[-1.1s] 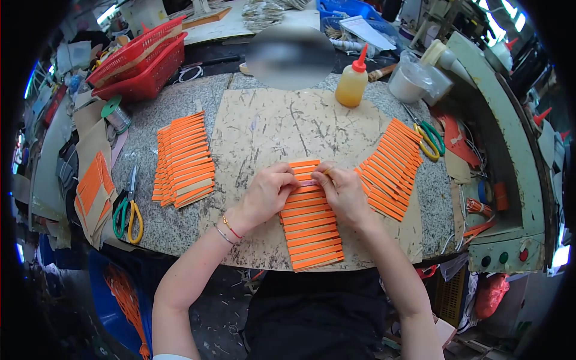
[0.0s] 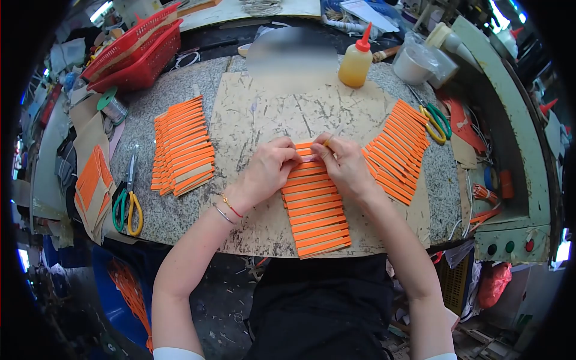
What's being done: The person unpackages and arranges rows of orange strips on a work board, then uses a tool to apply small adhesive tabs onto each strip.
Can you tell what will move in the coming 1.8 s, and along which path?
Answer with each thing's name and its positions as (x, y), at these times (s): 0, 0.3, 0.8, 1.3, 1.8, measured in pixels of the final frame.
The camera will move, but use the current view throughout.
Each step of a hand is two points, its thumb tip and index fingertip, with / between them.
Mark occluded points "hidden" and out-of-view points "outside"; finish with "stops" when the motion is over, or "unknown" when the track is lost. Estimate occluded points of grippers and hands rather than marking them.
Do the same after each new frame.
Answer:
pink strip of adhesive tabs: (308, 158) (310, 154) (308, 152) (308, 144) (306, 145)
small yellow-handled pick tool: (325, 144) (340, 134) (328, 139) (350, 123) (324, 129)
left hand: (293, 162)/(299, 159) (292, 157)/(296, 154) (293, 156)/(298, 155) (290, 149)/(297, 146) (291, 148)/(297, 147)
right hand: (312, 148)/(315, 149) (329, 130)/(324, 136) (318, 139)/(319, 141) (335, 121)/(331, 126) (314, 130)/(315, 132)

